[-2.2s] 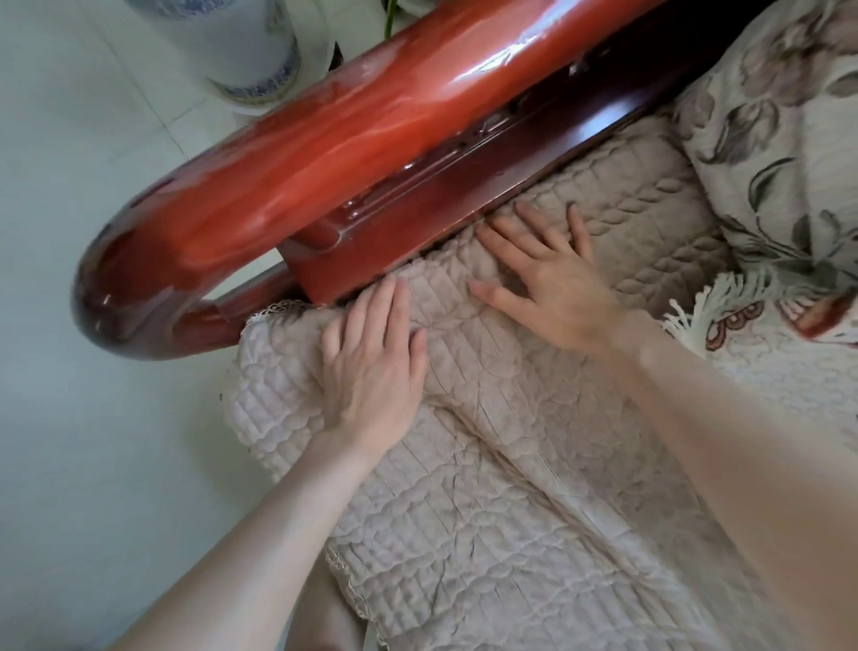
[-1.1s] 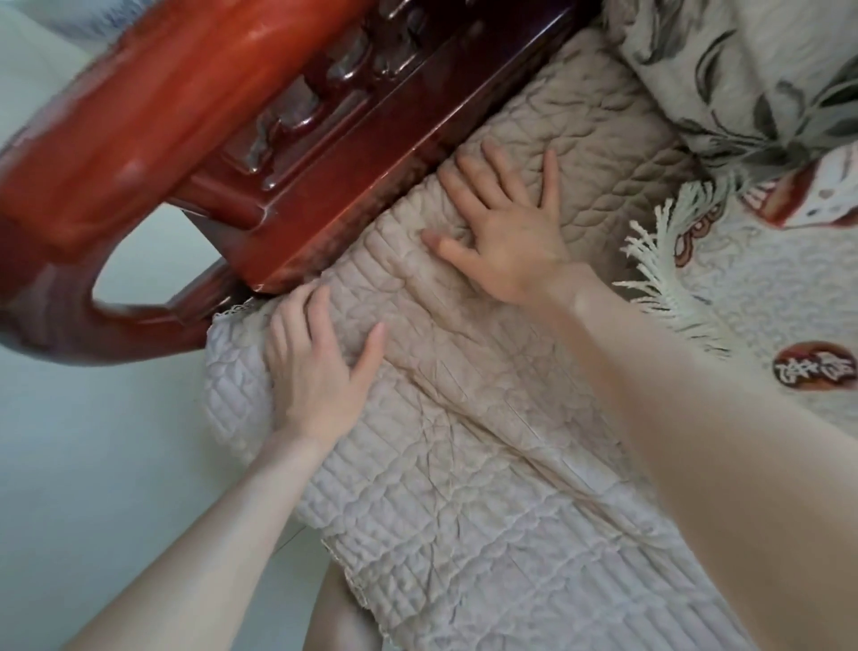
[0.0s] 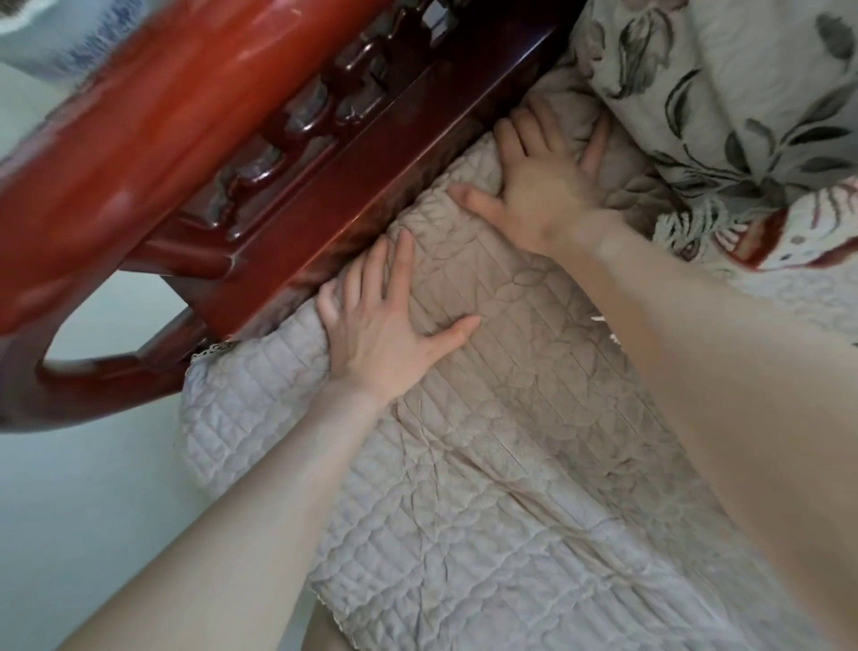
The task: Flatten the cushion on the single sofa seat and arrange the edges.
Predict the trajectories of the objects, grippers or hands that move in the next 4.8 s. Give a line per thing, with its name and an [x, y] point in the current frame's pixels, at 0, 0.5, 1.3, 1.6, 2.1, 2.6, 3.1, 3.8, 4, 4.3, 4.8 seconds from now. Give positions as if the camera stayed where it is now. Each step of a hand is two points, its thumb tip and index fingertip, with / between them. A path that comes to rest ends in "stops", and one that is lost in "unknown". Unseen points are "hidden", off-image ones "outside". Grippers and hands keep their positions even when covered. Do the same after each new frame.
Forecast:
beige quilted seat cover: [617, 470] [656, 533] [590, 516] [598, 505] [673, 569] [704, 595] [731, 629] outside [726, 627] [746, 631] [727, 592]
left hand: [474, 312]/[398, 227] [501, 449]/[449, 365] [648, 620]/[650, 551] [669, 613]/[681, 554] outside/[796, 596] outside/[760, 639] outside/[796, 637] outside outside outside [837, 649]/outside
right hand: [455, 177]/[503, 108] [527, 409]/[552, 341] [735, 633]/[767, 585] outside outside outside outside outside outside outside outside

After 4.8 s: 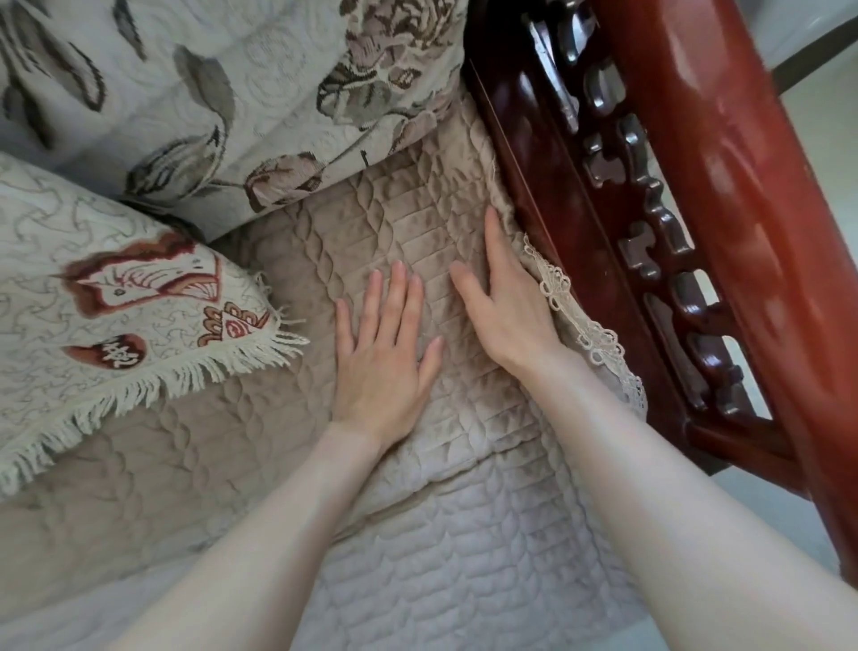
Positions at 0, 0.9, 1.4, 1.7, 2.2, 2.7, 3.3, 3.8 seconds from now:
beige quilted seat cover: [255, 477] [274, 454] [280, 458] [270, 480] [268, 485] [270, 496] [267, 490] [247, 504]
left hand: [436, 330]/[409, 269] [449, 305]/[377, 232] [450, 306]/[377, 233] [457, 335]/[387, 253] [476, 424]/[409, 354] [475, 429]/[407, 356] [471, 421]/[404, 349] [478, 474]/[418, 394]
right hand: [453, 257]/[489, 201] [427, 180]/[460, 139] [407, 164]/[447, 113] [417, 208]/[458, 150] [469, 312]/[503, 256] [450, 302]/[498, 235] [457, 246]/[487, 221] [473, 348]/[534, 298]

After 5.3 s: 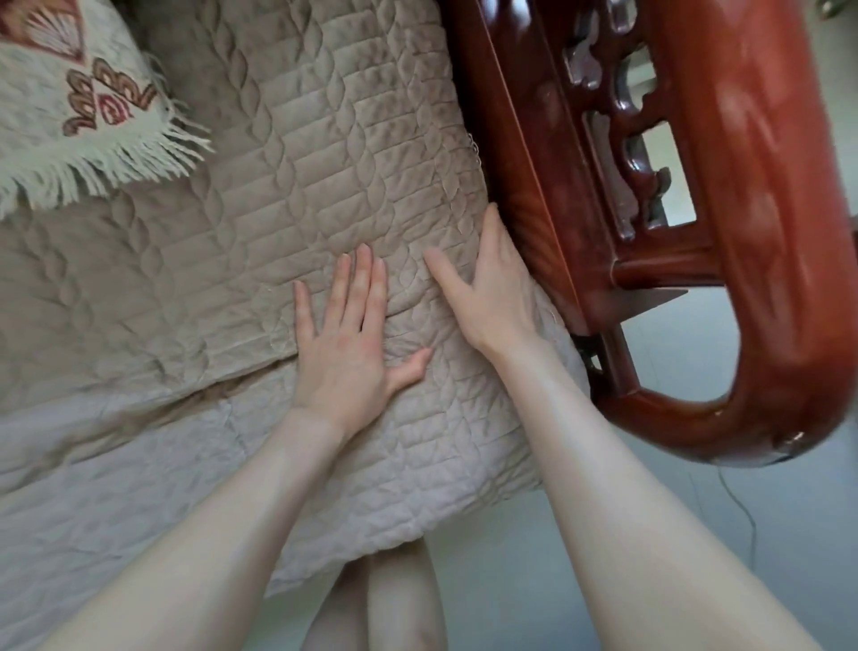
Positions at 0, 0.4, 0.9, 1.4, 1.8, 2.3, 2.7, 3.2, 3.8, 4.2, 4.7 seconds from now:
beige quilted seat cover: [188, 342] [208, 330] [207, 348] [199, 354] [206, 356] [212, 351] [174, 357] [196, 354] [197, 368] [94, 383] [60, 377]
left hand: [426, 342]/[369, 260] [428, 340]/[370, 257] [444, 374]/[384, 291] [447, 372]/[384, 287] [459, 424]/[417, 329] [487, 428]/[422, 319] [457, 447]/[409, 339] [472, 447]/[410, 334] [458, 446]/[407, 353] [304, 364]/[263, 298] [168, 283]/[156, 276]
right hand: [429, 244]/[495, 198] [425, 171]/[466, 175] [454, 286]/[513, 238] [480, 345]/[534, 291] [502, 372]/[549, 320] [505, 365]/[538, 322] [518, 370]/[563, 351] [524, 373]/[551, 352] [512, 420]/[570, 376] [364, 325]/[385, 254] [295, 243]/[303, 231]

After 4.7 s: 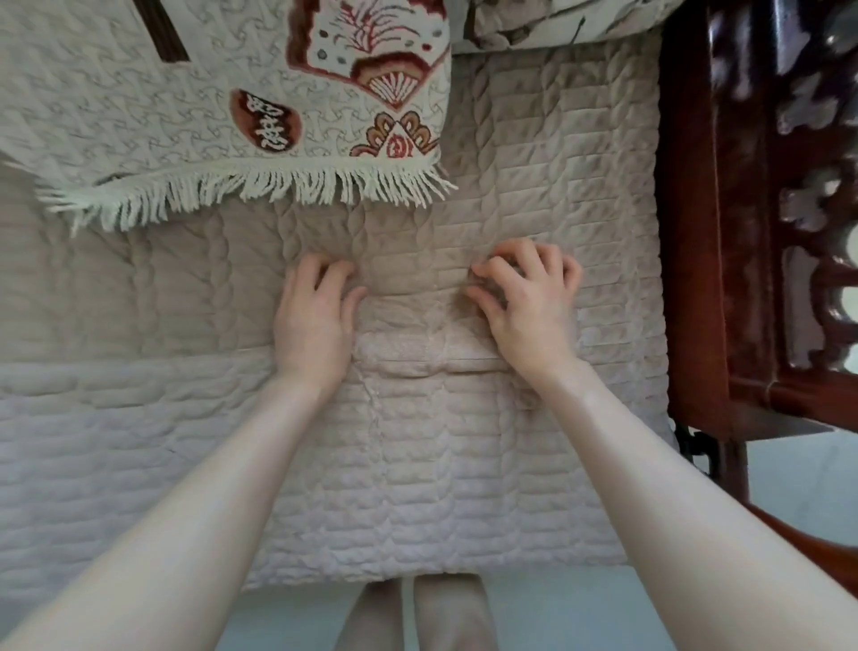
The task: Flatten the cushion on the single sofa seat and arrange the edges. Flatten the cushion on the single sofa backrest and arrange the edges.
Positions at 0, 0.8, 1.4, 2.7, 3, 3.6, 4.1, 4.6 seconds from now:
beige quilted seat cover: [282, 342] [321, 356] [365, 302] stops
fringed cloth with red fan pattern: [221, 87] [221, 87] [221, 87] outside outside outside outside outside
left hand: [358, 282]/[347, 273] [306, 228]/[294, 224] [267, 198]/[245, 165] unknown
right hand: [472, 279]/[481, 271] [438, 284]/[453, 211] [409, 216]/[458, 100] unknown

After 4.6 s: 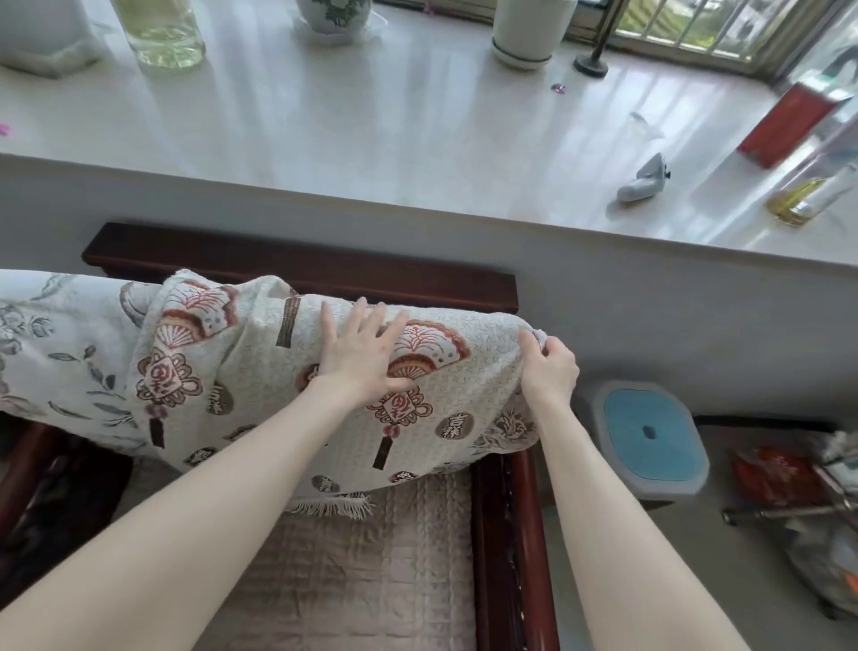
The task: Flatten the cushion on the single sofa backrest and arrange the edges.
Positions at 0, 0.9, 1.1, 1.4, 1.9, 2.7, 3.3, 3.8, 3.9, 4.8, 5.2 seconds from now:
fringed cloth with red fan pattern: [328, 396] [350, 390] [359, 384] [358, 378] [358, 377] [325, 376] [317, 368] [316, 364] [319, 361] stops
left hand: [420, 376]/[405, 300] [409, 336]/[393, 279] [336, 320]/[315, 278] [240, 292]/[194, 253] [204, 265]/[184, 275] [69, 219]/[56, 225] [19, 223]/[11, 234] [105, 292]/[70, 312] [93, 277]/[75, 304] [101, 346]/[108, 336] [58, 260]/[51, 255]
right hand: [526, 328]/[538, 361] [489, 389]/[534, 365] [431, 348]/[462, 305] [330, 310]/[350, 278] [258, 307]/[304, 277] [257, 311]/[298, 288] [240, 303]/[280, 267] [308, 329]/[302, 277] [289, 345]/[301, 302] [274, 349]/[306, 292] [271, 350]/[304, 292]

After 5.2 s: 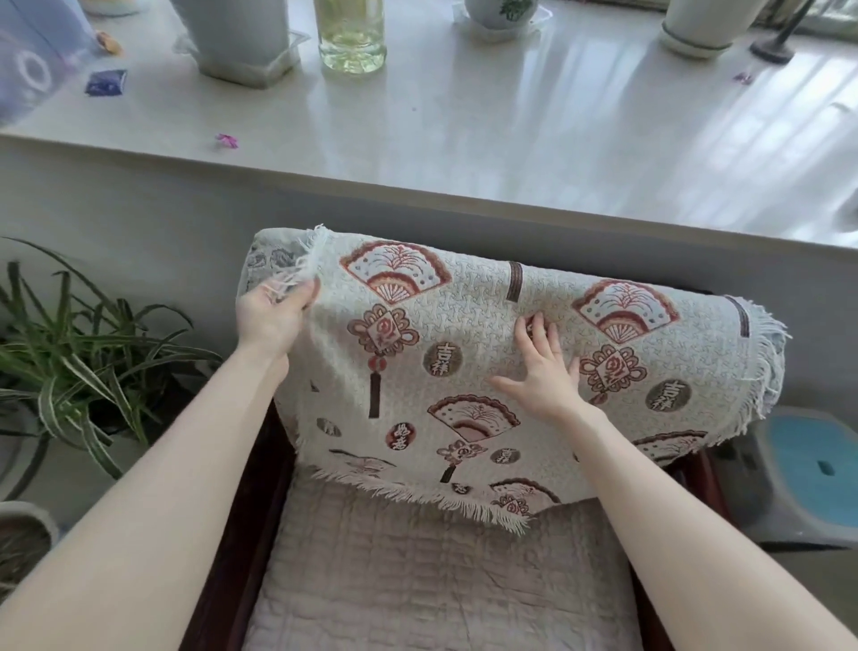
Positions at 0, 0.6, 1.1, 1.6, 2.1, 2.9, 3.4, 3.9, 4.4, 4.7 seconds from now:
fringed cloth with red fan pattern: [503, 376] [503, 378] [502, 368] [495, 358] [485, 371] [498, 393] stops
left hand: [314, 279]/[306, 274] [352, 423]/[333, 439] [337, 453]/[319, 465] [411, 487]/[376, 470] [470, 525]/[460, 486] [478, 540]/[487, 510] [505, 520]/[498, 494] [522, 525]/[514, 497] [514, 505]/[508, 475] [502, 506]/[492, 485]
right hand: [490, 372]/[520, 311] [490, 420]/[523, 363] [497, 400]/[519, 347] [518, 497]/[539, 445] [535, 506]/[555, 500] [547, 518]/[558, 501] [579, 528]/[616, 525] [549, 517]/[555, 495] [548, 511]/[556, 485] [545, 511]/[548, 483]

